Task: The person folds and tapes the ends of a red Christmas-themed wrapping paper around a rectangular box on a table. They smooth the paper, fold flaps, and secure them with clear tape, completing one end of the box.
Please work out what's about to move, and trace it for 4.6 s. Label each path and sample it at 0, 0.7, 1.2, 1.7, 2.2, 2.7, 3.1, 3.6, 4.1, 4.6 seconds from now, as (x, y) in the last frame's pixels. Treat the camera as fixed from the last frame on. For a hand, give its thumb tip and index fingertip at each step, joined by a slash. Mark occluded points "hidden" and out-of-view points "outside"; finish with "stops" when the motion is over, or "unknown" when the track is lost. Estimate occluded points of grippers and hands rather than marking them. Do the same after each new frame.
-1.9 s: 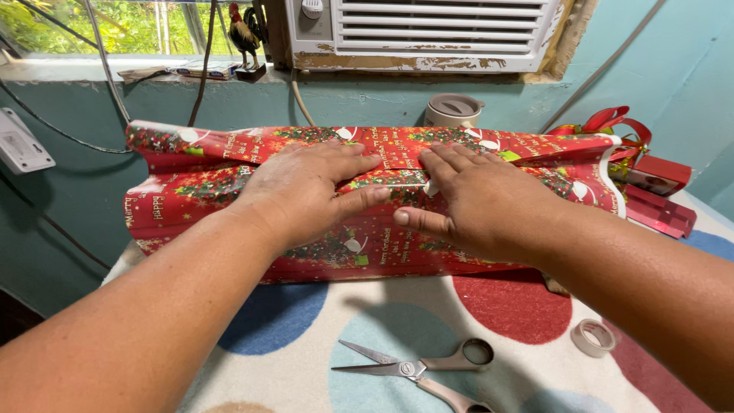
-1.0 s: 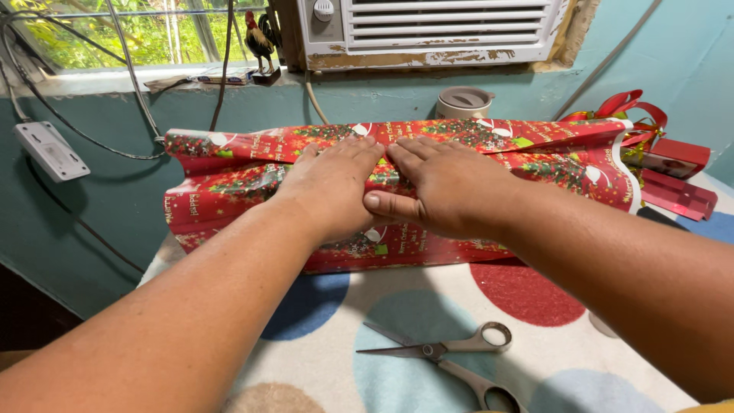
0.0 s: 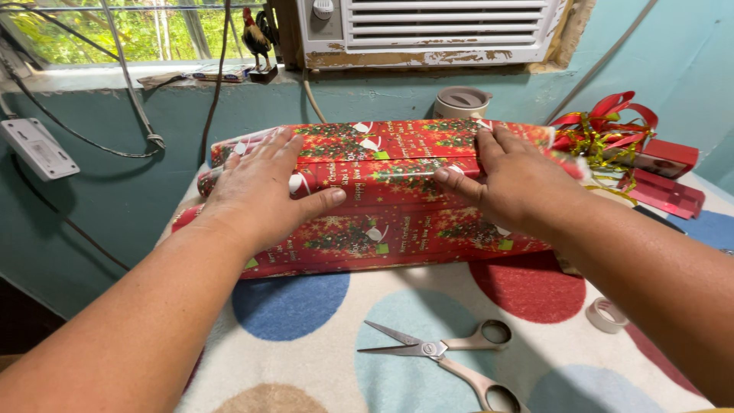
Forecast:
box wrapped in red Christmas paper: (384, 197) (372, 196) (347, 196) (368, 220) (375, 214) (380, 211) (388, 204) (373, 205) stops
left hand: (341, 198)/(293, 132) (278, 160)/(282, 136) (293, 216)/(280, 254) (307, 171)/(276, 189) (339, 156)/(295, 169) (364, 168)/(311, 173) (390, 200)/(364, 193) (321, 227)/(332, 234) (357, 234)/(314, 234) (337, 207)/(302, 207)
right hand: (436, 176)/(486, 124) (465, 191)/(481, 128) (453, 179)/(472, 131) (430, 158)/(436, 125) (413, 173)/(391, 167) (429, 185)/(411, 184) (441, 209)/(419, 197) (463, 185)/(440, 206) (436, 204)/(425, 191) (433, 184)/(440, 148)

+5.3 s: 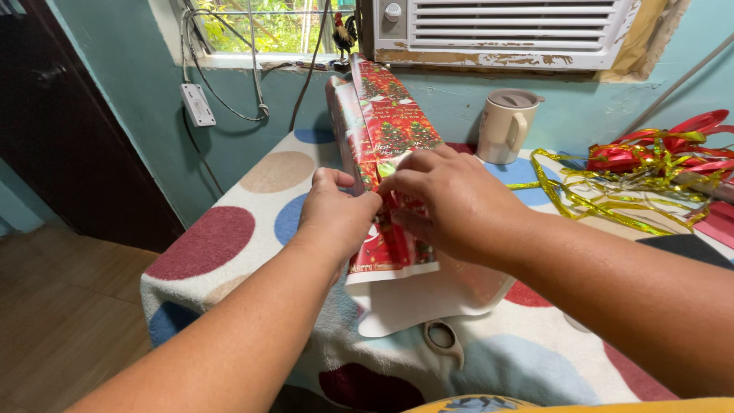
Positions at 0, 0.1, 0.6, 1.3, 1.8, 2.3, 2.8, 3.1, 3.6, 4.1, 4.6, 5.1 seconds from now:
box wrapped in red Christmas paper: (392, 166) (390, 166) (405, 174) (411, 174) (372, 175) (347, 174) (321, 176) (317, 176) (308, 177) (303, 175) stops
left hand: (378, 201)/(349, 181) (382, 199)/(341, 174) (377, 163)/(359, 161) (410, 288)/(356, 164) (314, 210)/(318, 175) (273, 236)/(269, 209) (281, 257)/(268, 225) (272, 254)/(276, 231) (304, 255)/(293, 175) (290, 169)/(293, 164) (260, 193)/(243, 182) (281, 246)/(276, 212)
right hand: (396, 220)/(384, 194) (400, 217)/(400, 188) (436, 220)/(444, 153) (470, 167)/(438, 188) (412, 174)/(414, 190) (411, 205)/(411, 223) (355, 275)/(380, 165) (383, 253)/(364, 197) (349, 237)/(353, 206) (338, 227)/(337, 196) (341, 236)/(301, 195) (331, 240)/(299, 195)

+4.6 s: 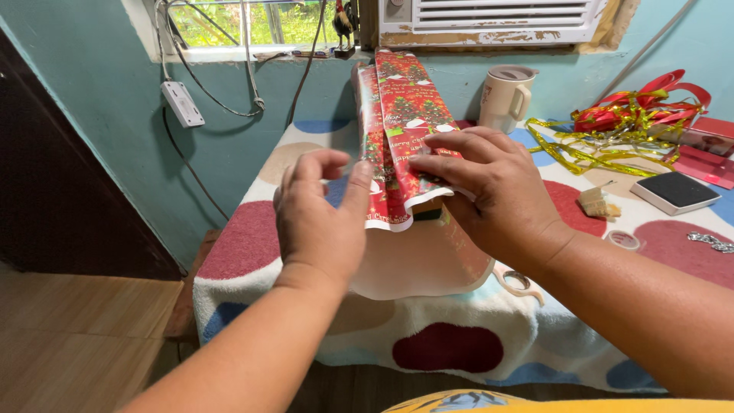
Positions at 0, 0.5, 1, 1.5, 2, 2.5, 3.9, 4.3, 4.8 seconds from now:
box wrapped in red Christmas paper: (407, 143) (406, 144) (406, 141) (415, 142) (420, 139) (424, 144) stops
left hand: (371, 163)/(342, 156) (380, 217)/(384, 181) (429, 216)/(383, 156) (360, 146)/(411, 155) (453, 233)/(375, 161) (368, 260)/(355, 255) (420, 193)/(445, 151) (427, 140)/(425, 125) (451, 196)/(454, 176)
right hand: (447, 196)/(415, 159) (441, 200)/(416, 158) (438, 185)/(427, 147) (463, 191)/(497, 165) (466, 188)/(502, 141) (478, 239)/(478, 230) (475, 184)/(465, 159) (466, 173)/(468, 156) (460, 189)/(462, 146)

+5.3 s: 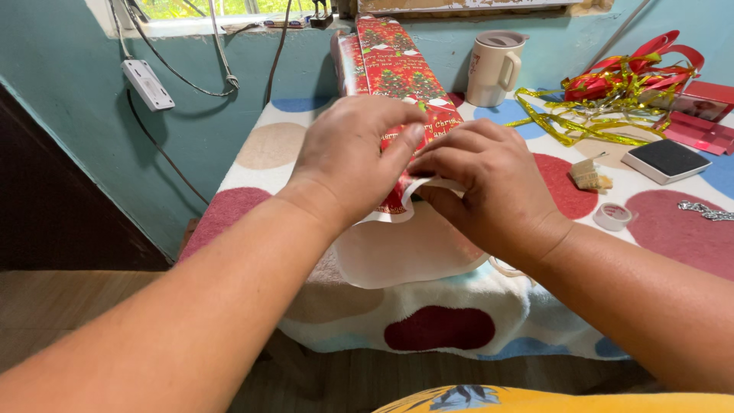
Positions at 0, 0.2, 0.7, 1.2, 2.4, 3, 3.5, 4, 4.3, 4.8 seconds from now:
left hand: (419, 131)/(419, 118) (410, 167)/(415, 157) (403, 155)/(415, 138) (397, 177)/(412, 158) (390, 122)/(372, 144) (389, 132)/(378, 144) (397, 141)/(382, 149) (398, 152)/(379, 151) (394, 144)/(375, 152) (397, 172)/(380, 171)
right hand: (425, 194)/(415, 171) (419, 209)/(412, 184) (446, 124)/(463, 82) (430, 130)/(454, 104) (414, 145)/(418, 158) (412, 96)/(401, 75) (396, 90)/(369, 90) (402, 92)/(369, 78) (404, 101)/(374, 74) (387, 138)/(374, 78)

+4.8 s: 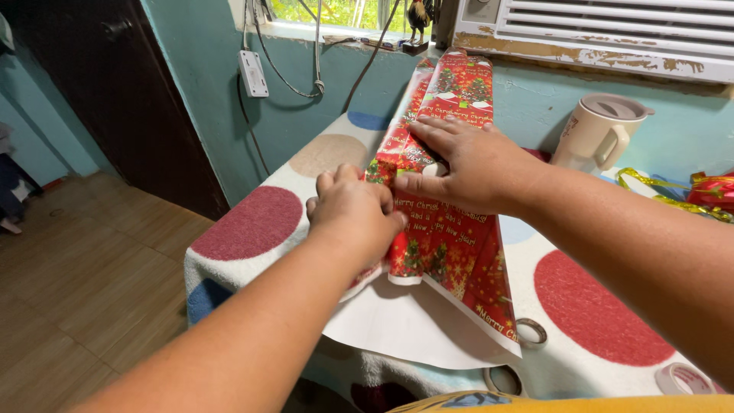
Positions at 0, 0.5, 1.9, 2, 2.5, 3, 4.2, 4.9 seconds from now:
left hand: (404, 224)/(389, 217) (395, 243)/(386, 233) (396, 232)/(392, 234) (396, 230)/(393, 232) (396, 235)/(393, 238) (433, 233)/(422, 224) (401, 202)/(367, 172) (397, 196)/(372, 185)
right hand: (401, 187)/(417, 121) (400, 189)/(416, 116) (409, 199)/(422, 116) (406, 201)/(422, 116) (420, 212)/(417, 114) (425, 214)/(424, 120) (414, 220)/(421, 122) (429, 201)/(508, 118)

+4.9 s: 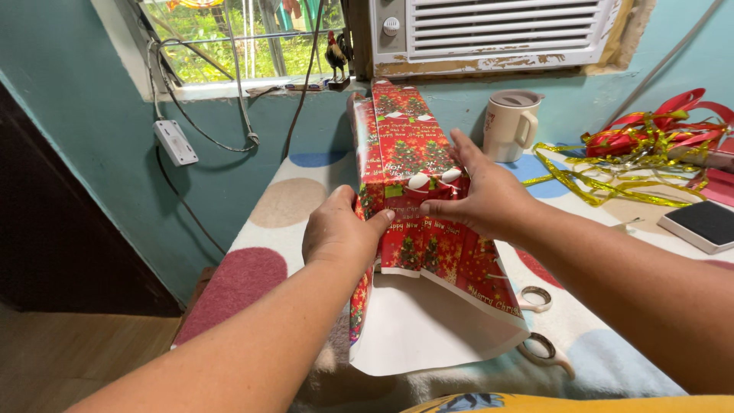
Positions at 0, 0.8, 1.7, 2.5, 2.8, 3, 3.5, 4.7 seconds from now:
left hand: (391, 217)/(362, 214) (388, 218)/(363, 217) (390, 225)/(366, 220) (389, 235)/(363, 229) (385, 244)/(363, 232) (374, 254)/(356, 237) (383, 274)/(379, 263) (380, 259)/(370, 255)
right hand: (421, 212)/(459, 126) (415, 208)/(456, 143) (419, 217)/(442, 170) (420, 224)/(413, 194) (410, 249)/(399, 230) (408, 247)/(407, 233) (406, 248)/(404, 237) (407, 254)/(409, 246)

